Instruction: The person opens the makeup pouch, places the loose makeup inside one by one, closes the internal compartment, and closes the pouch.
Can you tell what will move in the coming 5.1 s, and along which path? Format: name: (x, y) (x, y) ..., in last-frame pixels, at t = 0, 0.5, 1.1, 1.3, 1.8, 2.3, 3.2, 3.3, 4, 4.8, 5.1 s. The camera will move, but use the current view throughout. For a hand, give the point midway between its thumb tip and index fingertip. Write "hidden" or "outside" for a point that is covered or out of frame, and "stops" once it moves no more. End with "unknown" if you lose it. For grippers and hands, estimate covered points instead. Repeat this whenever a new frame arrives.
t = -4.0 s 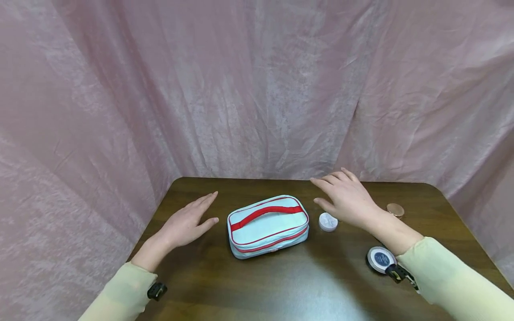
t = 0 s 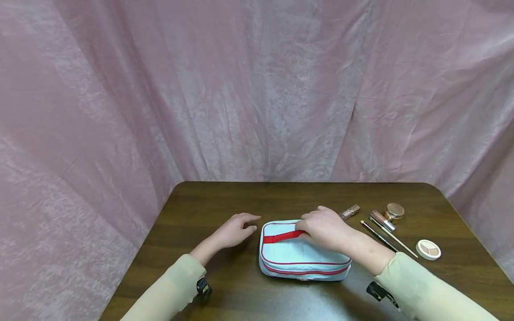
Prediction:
left hand: (256, 221) (262, 221) (269, 223) (269, 224) (266, 225) (263, 227) (261, 222) (261, 222) (259, 225) (254, 226) (254, 227)

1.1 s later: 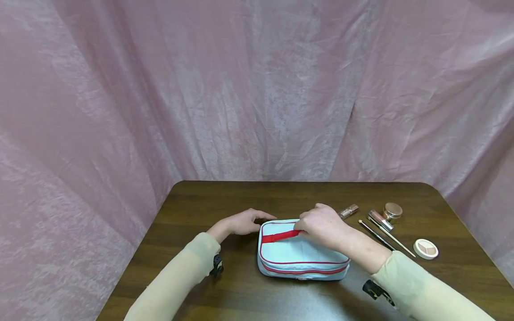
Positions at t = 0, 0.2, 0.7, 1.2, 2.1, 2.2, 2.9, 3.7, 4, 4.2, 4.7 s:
left hand: (268, 223) (268, 223) (265, 224) (261, 227) (259, 222) (260, 222) (258, 225) (253, 226) (253, 226) stops

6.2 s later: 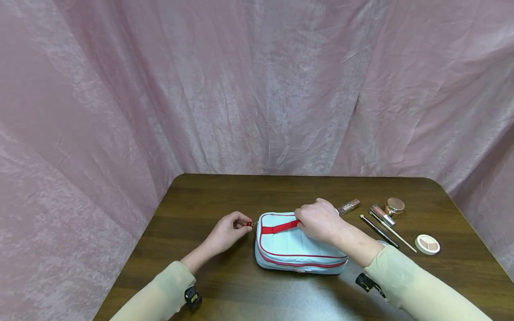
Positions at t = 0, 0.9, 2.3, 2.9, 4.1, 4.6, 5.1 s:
left hand: (249, 225) (249, 232) (252, 249) (257, 255) (271, 262) (280, 265) (295, 273)

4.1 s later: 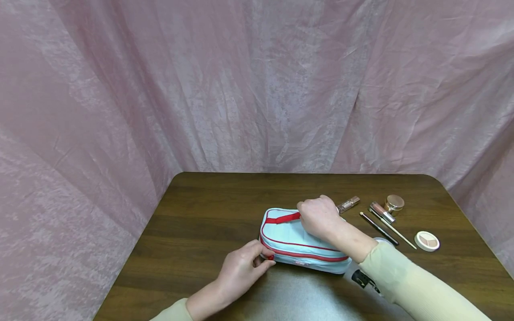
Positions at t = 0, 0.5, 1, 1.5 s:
left hand: (271, 260) (280, 263) (295, 271) (296, 273)

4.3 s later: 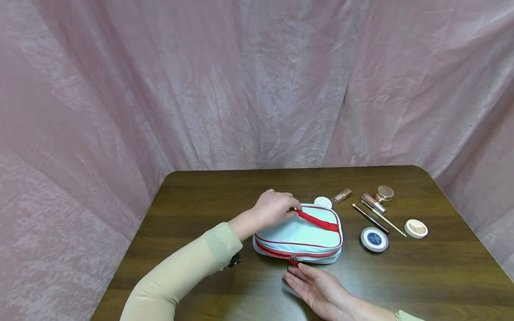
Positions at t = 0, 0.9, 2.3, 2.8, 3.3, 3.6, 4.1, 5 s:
left hand: (296, 213) (296, 215) (288, 218) (284, 216) (283, 218) (283, 220) (284, 223) (283, 227)
right hand: (292, 264) (292, 261) (313, 255) (324, 251) (332, 248) (334, 245) (337, 232) (330, 213)

